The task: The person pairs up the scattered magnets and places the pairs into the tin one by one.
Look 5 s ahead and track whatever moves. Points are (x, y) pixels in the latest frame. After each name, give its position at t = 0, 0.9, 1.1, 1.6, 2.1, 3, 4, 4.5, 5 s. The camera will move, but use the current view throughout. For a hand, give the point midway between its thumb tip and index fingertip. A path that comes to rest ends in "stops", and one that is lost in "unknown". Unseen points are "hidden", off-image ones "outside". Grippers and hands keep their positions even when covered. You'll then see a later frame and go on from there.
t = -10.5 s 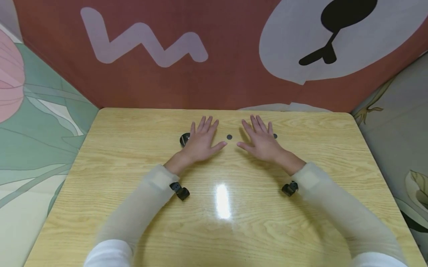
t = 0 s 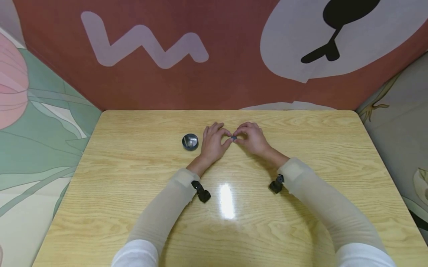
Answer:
left hand: (233, 138) (234, 133) (232, 132) (224, 130) (213, 130) (195, 135) unknown

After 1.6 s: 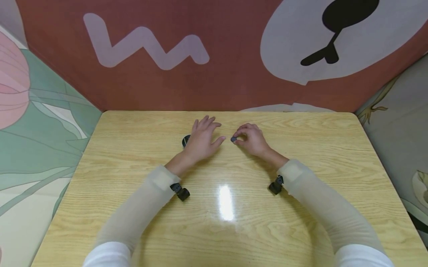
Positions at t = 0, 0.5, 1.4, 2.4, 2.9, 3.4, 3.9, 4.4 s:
small dark round magnet: (233, 139) (233, 139) (234, 139) (233, 140) (233, 140) (229, 137) (219, 137) (207, 136)
small dark round magnet: (233, 139) (233, 138) (234, 139) (233, 139) (233, 139) (229, 136) (219, 136) (207, 135)
left hand: (224, 131) (213, 131) (195, 136) unknown
right hand: (236, 141) (236, 141) (235, 141) (236, 141) (235, 141) (230, 138) (220, 138) (209, 137)

